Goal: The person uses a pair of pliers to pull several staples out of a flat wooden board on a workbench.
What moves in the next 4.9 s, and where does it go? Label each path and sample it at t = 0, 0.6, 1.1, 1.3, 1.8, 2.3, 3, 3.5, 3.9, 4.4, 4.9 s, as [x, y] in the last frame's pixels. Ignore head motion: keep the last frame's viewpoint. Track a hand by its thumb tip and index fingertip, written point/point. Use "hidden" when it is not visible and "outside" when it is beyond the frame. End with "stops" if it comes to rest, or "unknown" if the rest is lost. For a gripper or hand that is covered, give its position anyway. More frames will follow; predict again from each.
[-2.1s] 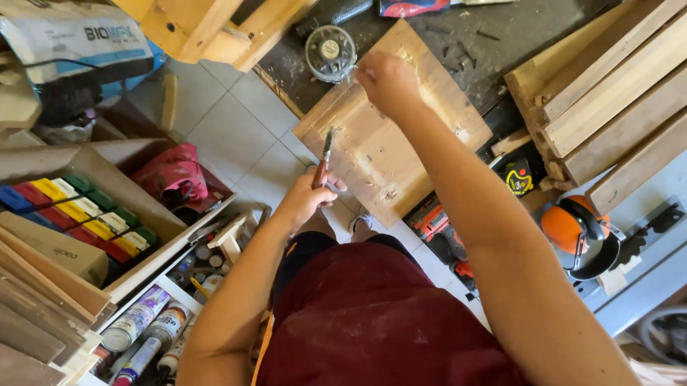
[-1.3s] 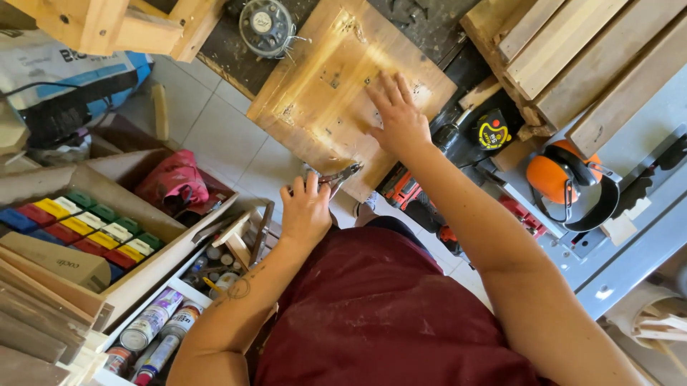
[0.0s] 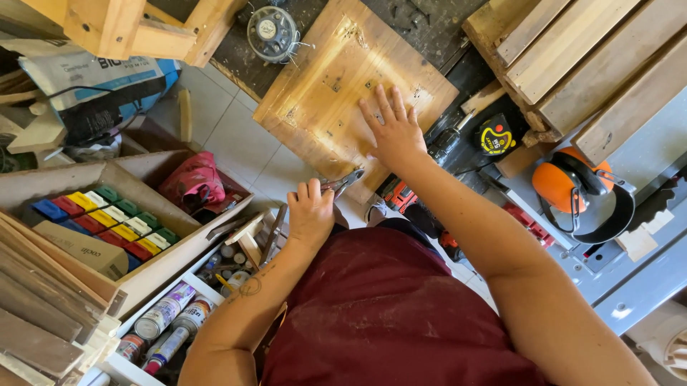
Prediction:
red-handled pliers: [340, 183] [340, 186] [326, 161] [305, 153] [259, 142] [267, 135] [246, 136] [250, 81] [243, 90] [264, 126] [250, 87]
left hand: [329, 193]/[325, 204] [344, 206]/[325, 220] [333, 173]/[326, 197] [312, 170]/[317, 184] [266, 164]/[256, 168] [264, 153]/[259, 152] [264, 142]/[270, 159] [267, 101]/[255, 123] [237, 120]/[234, 132] [254, 152]/[253, 147] [238, 118]/[239, 108]
right hand: [371, 155]/[362, 103] [371, 155]/[362, 103] [348, 143]/[347, 138] [333, 112]/[333, 111] [304, 64]/[305, 46] [323, 118]/[326, 87] [322, 124]/[324, 91] [287, 65]/[288, 56] [311, 83]/[311, 75] [290, 107]/[291, 105] [268, 63]/[263, 56]

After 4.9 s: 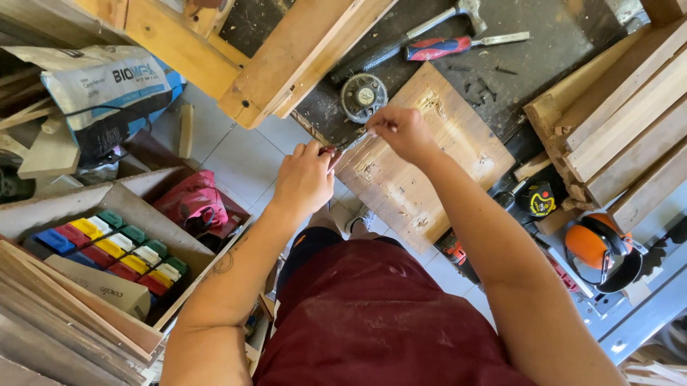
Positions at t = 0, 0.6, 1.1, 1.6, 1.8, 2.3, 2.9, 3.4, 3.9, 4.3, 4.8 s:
red-handled pliers: [343, 146] [333, 143] [332, 144] [324, 144] [329, 149] [342, 176] [343, 180] [346, 186] [352, 180] [350, 183] [353, 162]
left hand: [329, 174]/[327, 163] [318, 167]/[318, 156] [320, 169]/[319, 158] [309, 165]/[310, 149] [312, 166]/[315, 155] [332, 199]/[332, 188] [335, 203]/[333, 193] [354, 195]/[349, 211] [357, 204]/[340, 204] [350, 185]/[335, 208] [359, 179]/[350, 203]
right hand: [370, 129]/[368, 123] [359, 122]/[354, 111] [352, 127]/[353, 121] [340, 126]/[340, 116] [349, 132]/[350, 129] [406, 142]/[407, 137] [403, 149]/[406, 142] [401, 150]/[404, 143] [400, 154]/[402, 143] [399, 154]/[400, 138] [365, 144]/[369, 143]

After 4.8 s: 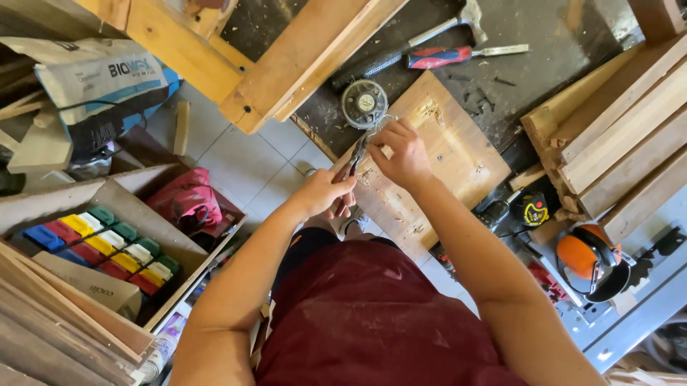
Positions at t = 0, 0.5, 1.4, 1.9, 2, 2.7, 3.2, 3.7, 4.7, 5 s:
red-handled pliers: [353, 163] [322, 179] [343, 188] [350, 181] [350, 178] [351, 143] [317, 162] [341, 188] [341, 184] [341, 183]
left hand: [358, 180]/[349, 204] [334, 196]/[324, 210] [348, 201]/[341, 219] [350, 202]/[335, 204] [356, 192]/[343, 218] [356, 154]/[338, 170] [323, 176]/[305, 190] [335, 207]/[325, 202] [340, 202]/[323, 209] [339, 197]/[323, 210]
right hand: [366, 145]/[370, 145] [363, 128]/[370, 122] [396, 149]/[404, 144] [394, 151]/[402, 145] [395, 150]/[403, 144] [365, 132]/[357, 113] [350, 116]/[357, 119] [367, 107]/[363, 105] [403, 158]/[406, 147] [402, 159]/[407, 147]

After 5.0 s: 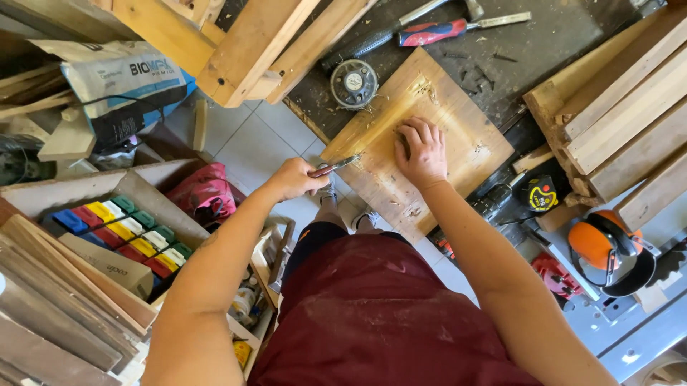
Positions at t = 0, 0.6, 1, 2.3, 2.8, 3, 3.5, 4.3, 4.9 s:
red-handled pliers: [333, 167] [344, 176] [338, 172] [342, 169] [332, 161] [349, 167] [305, 154] [335, 170] [335, 172]
left hand: [331, 182]/[315, 195] [349, 195]/[334, 201] [336, 186]/[331, 201] [344, 179]/[332, 201] [332, 163]/[322, 191] [351, 179]/[338, 201] [314, 168]/[315, 182] [331, 189]/[317, 188] [330, 189]/[319, 189]
right hand: [395, 142]/[399, 130] [395, 142]/[398, 130] [394, 141]/[398, 130] [394, 141]/[398, 129] [395, 142]/[400, 129] [380, 150]/[385, 134] [345, 110]/[355, 117] [398, 128]/[405, 127] [398, 139]/[404, 132]

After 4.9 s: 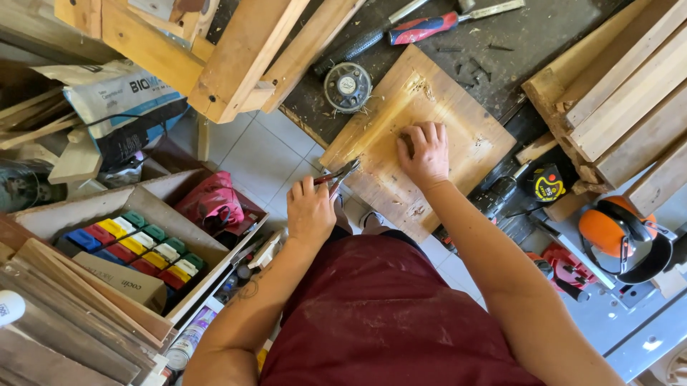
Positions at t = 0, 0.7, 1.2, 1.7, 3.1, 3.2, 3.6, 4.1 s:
left hand: [333, 194]/[322, 195] [324, 186]/[324, 187] [338, 199]/[337, 200] [334, 195]/[329, 187] [344, 203]/[331, 203] [345, 203]/[333, 203] [354, 198]/[339, 197] [353, 201]/[343, 202]

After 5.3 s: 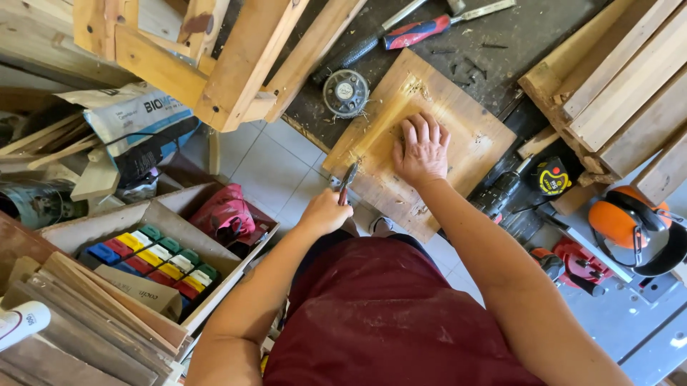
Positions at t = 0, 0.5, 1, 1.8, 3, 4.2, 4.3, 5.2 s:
red-handled pliers: [347, 183] [351, 177] [337, 178] [343, 168] [348, 172] [313, 159] [296, 165] [341, 181]
left hand: [351, 217]/[344, 219] [360, 200]/[348, 206] [334, 205]/[327, 203] [341, 183]/[329, 189] [344, 195]/[338, 198] [324, 185]/[324, 191] [309, 188]/[310, 195] [335, 208]/[331, 201]
right hand: [394, 143]/[402, 123] [395, 144]/[404, 123] [394, 147]/[402, 125] [395, 147]/[402, 125] [394, 146]/[401, 124] [340, 126]/[346, 125] [339, 123]/[343, 121] [381, 115]/[389, 115]

